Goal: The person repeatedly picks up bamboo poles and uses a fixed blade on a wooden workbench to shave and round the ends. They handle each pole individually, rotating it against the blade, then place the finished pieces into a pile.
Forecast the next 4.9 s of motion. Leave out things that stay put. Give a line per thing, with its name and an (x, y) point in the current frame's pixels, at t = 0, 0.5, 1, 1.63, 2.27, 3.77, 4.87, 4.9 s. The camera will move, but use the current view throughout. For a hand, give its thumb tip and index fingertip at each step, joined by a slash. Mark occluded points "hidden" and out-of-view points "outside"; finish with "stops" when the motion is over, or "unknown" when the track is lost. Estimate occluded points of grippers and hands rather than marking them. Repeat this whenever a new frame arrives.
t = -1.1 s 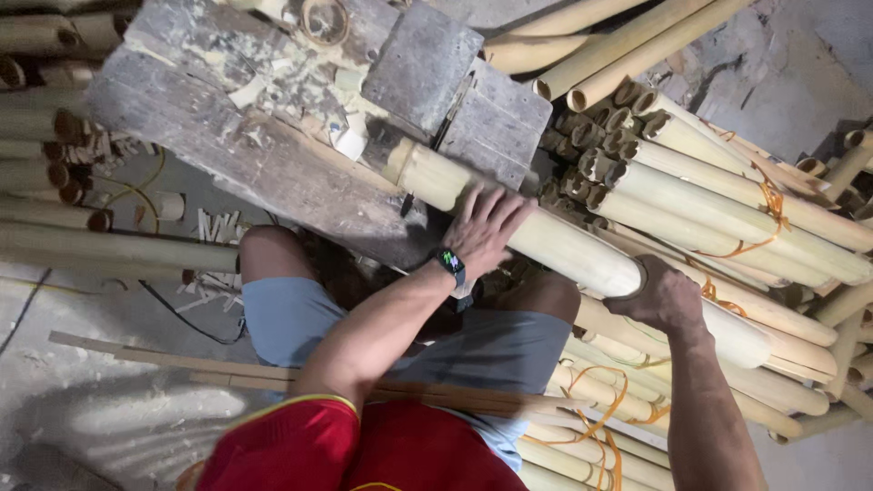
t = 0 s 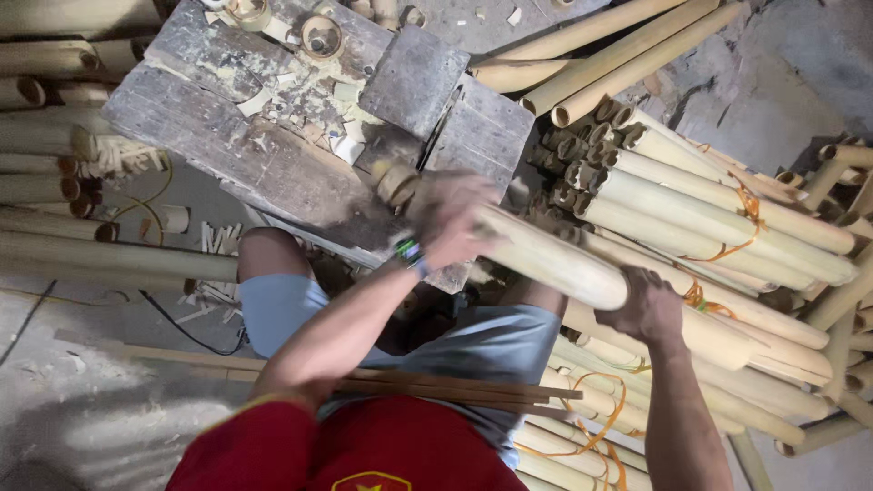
thick pale bamboo pole: (521, 247) (514, 394) (608, 478) (590, 490) hidden hidden hidden hidden
thin bamboo measuring strip: hidden (577, 376) outside outside outside (707, 410) (664, 424) (663, 422)
short bamboo end offcut: (396, 184) (443, 317) hidden hidden hidden hidden hidden hidden
green plastic twine: hidden (709, 368) (709, 368) (709, 368) (709, 368) (709, 368) (663, 421) (663, 418)
left hand: (507, 241)/(492, 181) (469, 302)/(476, 295) (595, 393)/(609, 358) outside/(617, 454) (528, 375)/(526, 351) (580, 336)/(610, 315) (558, 392)/(554, 386) (559, 390)/(554, 383)
right hand: (596, 308)/(619, 267) (598, 445)/(631, 409) outside outside outside/(855, 431) (671, 397)/(659, 399) (660, 399)/(653, 401) (659, 390)/(653, 395)

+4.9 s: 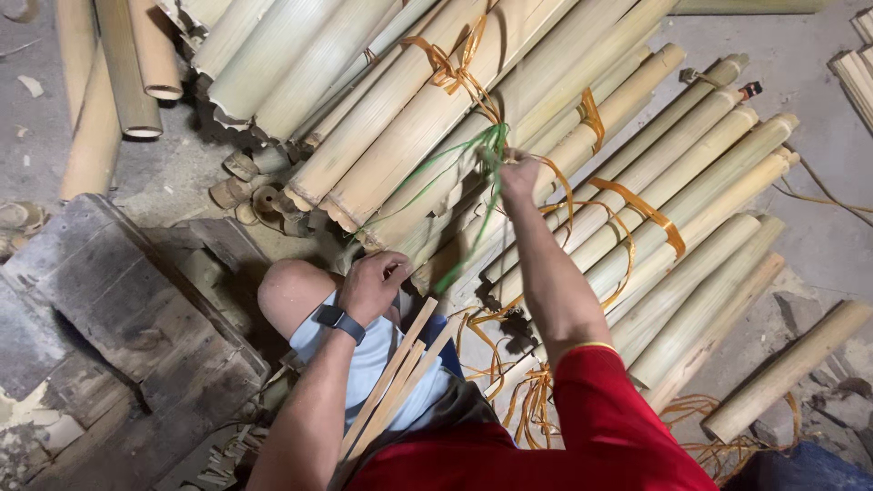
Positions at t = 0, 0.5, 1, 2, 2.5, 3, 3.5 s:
thin bamboo measuring strip: (518, 143) (800, 282) hidden hidden hidden (494, 97) (631, 59)
green plastic twine: (491, 161) (613, 210) (748, 455) hidden hidden hidden hidden
orange plastic twine: (454, 71) (454, 71) (454, 71) (454, 71) (454, 71) (440, 51) (492, 45)
left hand: (411, 265)/(407, 260) (404, 270)/(396, 220) (412, 216)/(395, 190) (412, 268)/(401, 251) (402, 256)/(374, 201) (387, 237)/(370, 179) (376, 239)/(370, 186)
right hand: (477, 131)/(488, 136) (740, 254)/(729, 268) outside (784, 390)/(774, 385) (690, 331)/(691, 314) (436, 18)/(436, 27) outside

